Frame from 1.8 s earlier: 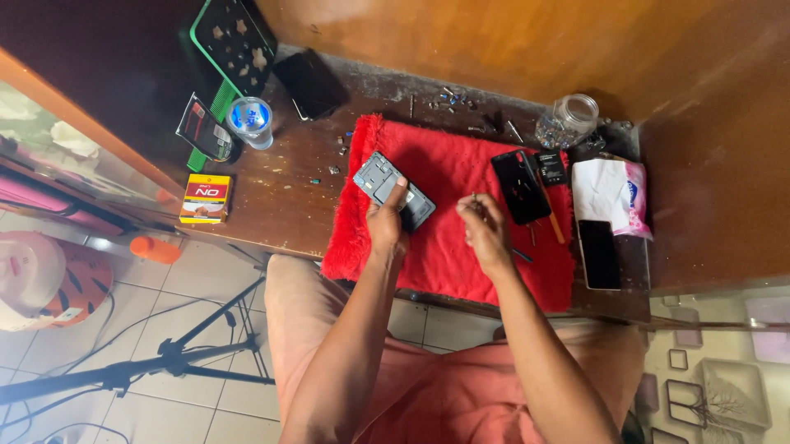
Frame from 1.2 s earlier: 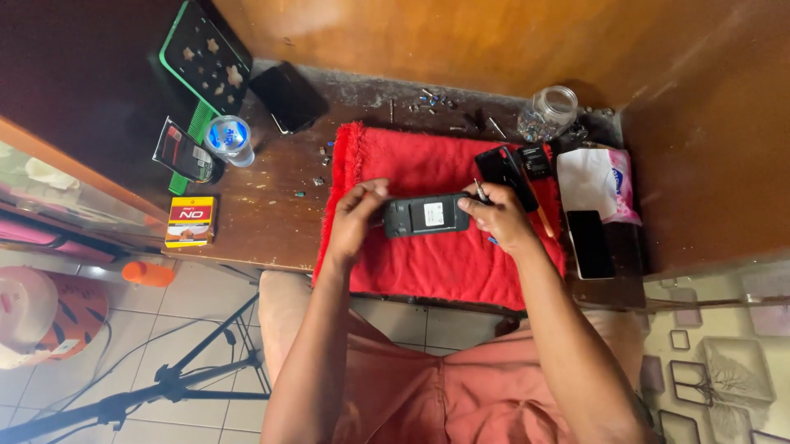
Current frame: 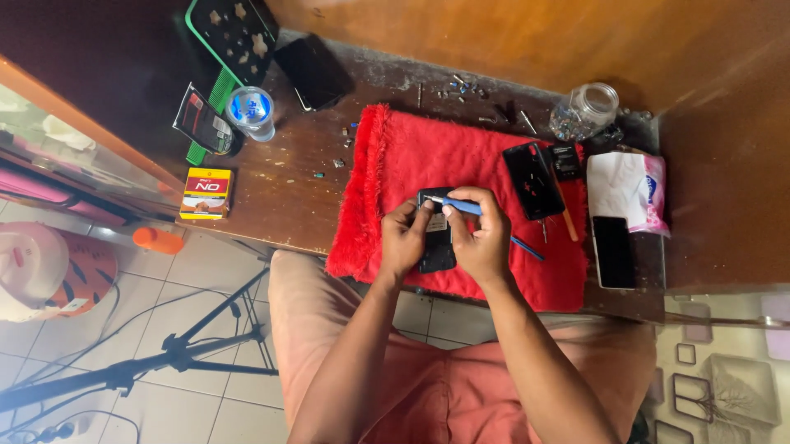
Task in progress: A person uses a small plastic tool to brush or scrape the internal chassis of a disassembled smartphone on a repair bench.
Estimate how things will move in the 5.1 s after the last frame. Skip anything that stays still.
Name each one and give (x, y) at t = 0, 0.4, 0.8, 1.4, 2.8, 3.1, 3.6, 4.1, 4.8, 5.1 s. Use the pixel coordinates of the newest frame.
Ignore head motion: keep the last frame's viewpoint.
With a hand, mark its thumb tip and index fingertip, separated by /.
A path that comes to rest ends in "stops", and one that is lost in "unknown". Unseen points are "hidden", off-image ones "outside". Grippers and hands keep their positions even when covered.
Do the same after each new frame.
blue-handled screwdriver: (456, 203) (450, 201) (449, 199) (450, 197) (437, 198) (437, 198) (436, 198) (445, 196) stops
right hand: (448, 205)/(455, 193) (443, 198)/(447, 191) (440, 198)/(445, 190) (439, 196)/(452, 191) (445, 192)/(443, 186) (444, 192)/(441, 188) (442, 193)/(441, 190) (435, 194)/(441, 184) (440, 198)/(441, 184) (435, 200)/(440, 183)

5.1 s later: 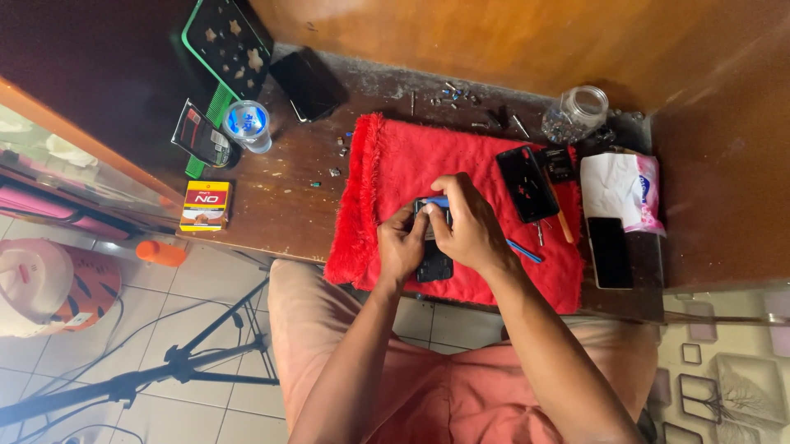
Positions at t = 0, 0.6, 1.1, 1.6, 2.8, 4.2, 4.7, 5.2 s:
blue-handled screwdriver: (436, 201) (439, 201) (438, 201) (430, 203) (514, 194) hidden (486, 178) (472, 204)
left hand: (425, 212)/(427, 205) (425, 209)/(428, 205) (428, 209)/(431, 209) (426, 208)/(430, 209) (418, 208)/(422, 206) (418, 211)/(420, 207) (415, 209)/(417, 202) (429, 213)/(414, 196)
right hand: (429, 204)/(433, 187) (428, 203)/(436, 192) (430, 202)/(432, 193) (430, 200)/(432, 195) (516, 203)/(519, 188) (469, 184)/(454, 158) (471, 177)/(473, 167) (459, 207)/(465, 192)

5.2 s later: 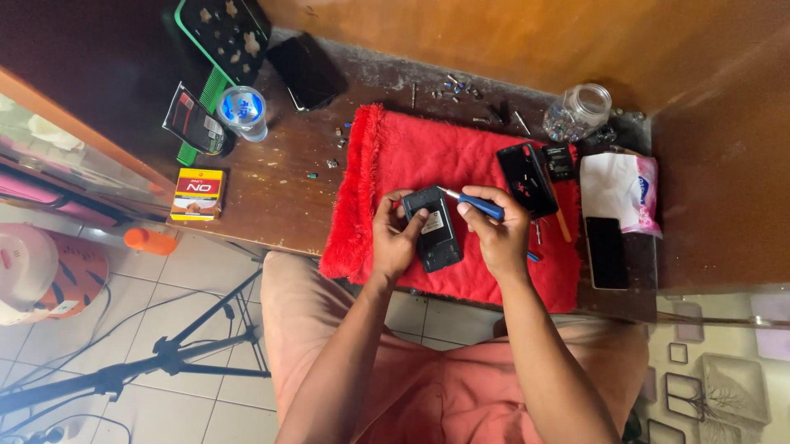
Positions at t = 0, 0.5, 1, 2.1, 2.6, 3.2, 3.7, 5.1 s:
blue-handled screwdriver: (473, 202) (479, 201) (443, 217) (426, 212) (427, 210) stops
right hand: (460, 205)/(466, 190) (464, 201)/(469, 193) (426, 216)/(430, 208) (429, 211)/(429, 195) (431, 208)/(431, 203) (429, 209)/(432, 208) (433, 209)/(429, 200) (431, 209)/(430, 199)

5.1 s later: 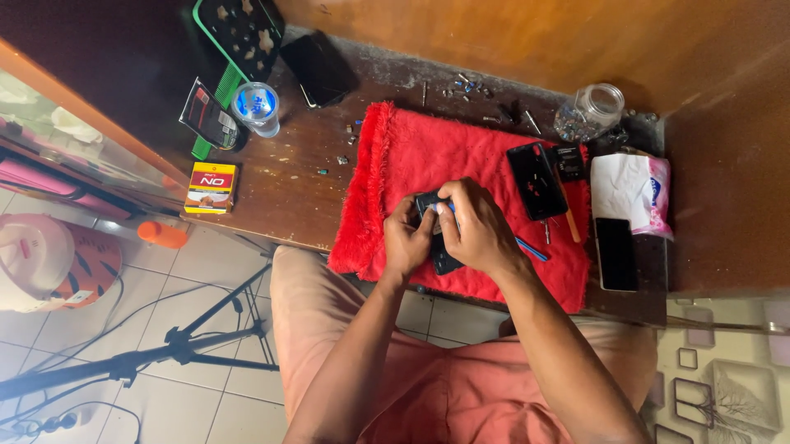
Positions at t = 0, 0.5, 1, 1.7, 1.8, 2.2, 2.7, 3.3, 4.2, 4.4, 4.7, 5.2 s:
right hand: (439, 205)/(439, 196) (438, 207)/(438, 200) (445, 204)/(440, 198) (444, 203)/(438, 199) (440, 203)/(437, 196) (447, 201)/(439, 195) (449, 206)/(439, 197) (446, 203)/(437, 197) (451, 196)/(445, 194) stops

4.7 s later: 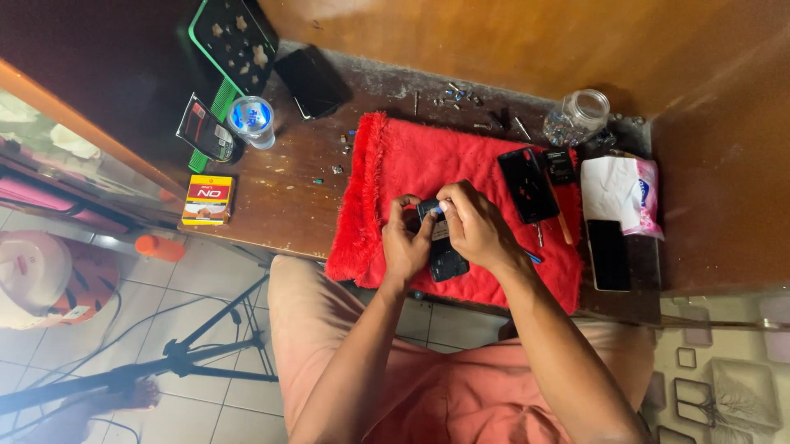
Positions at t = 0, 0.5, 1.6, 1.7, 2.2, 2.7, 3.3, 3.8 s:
blue-handled screwdriver: (438, 208) (440, 207) (464, 202) (463, 203) (462, 205) (452, 205) (445, 210) (440, 211)
right hand: (443, 203)/(437, 200) (447, 202)/(440, 201) (480, 191)/(473, 194) (479, 190)/(472, 195) (476, 191)/(468, 197) (471, 196)/(461, 197) (459, 204)/(454, 201) (450, 208)/(448, 206)

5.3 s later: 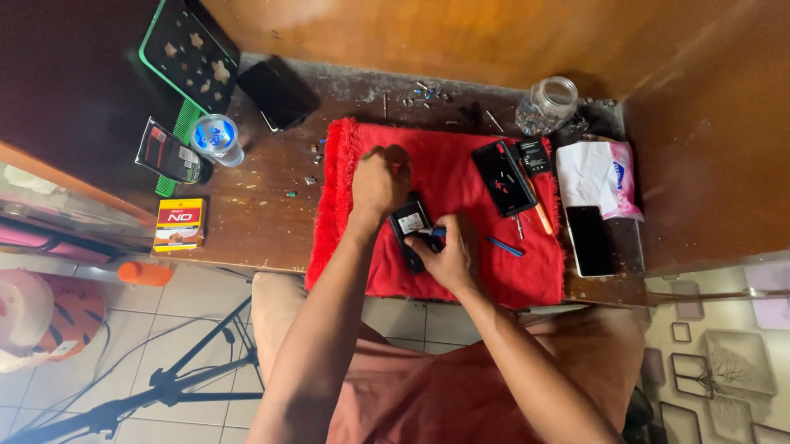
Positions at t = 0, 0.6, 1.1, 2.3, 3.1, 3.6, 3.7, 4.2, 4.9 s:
blue-handled screwdriver: (433, 232) (439, 233) (452, 225) (446, 220) (441, 220) (436, 219) (434, 215) (426, 212) (427, 208)
left hand: (406, 166)/(408, 161) (417, 141)/(422, 139) (415, 215)/(393, 196) (416, 214)/(403, 188) (415, 215)/(405, 188) (419, 216)/(406, 188) (420, 217)/(406, 189) stops
right hand: (407, 238)/(439, 224) (412, 243)/(442, 230) (451, 229)/(453, 216) (438, 222)/(443, 212) (435, 222)/(438, 212) (427, 219)/(428, 210) (424, 215)/(429, 205) (426, 215)/(427, 208) (427, 210)/(426, 201)

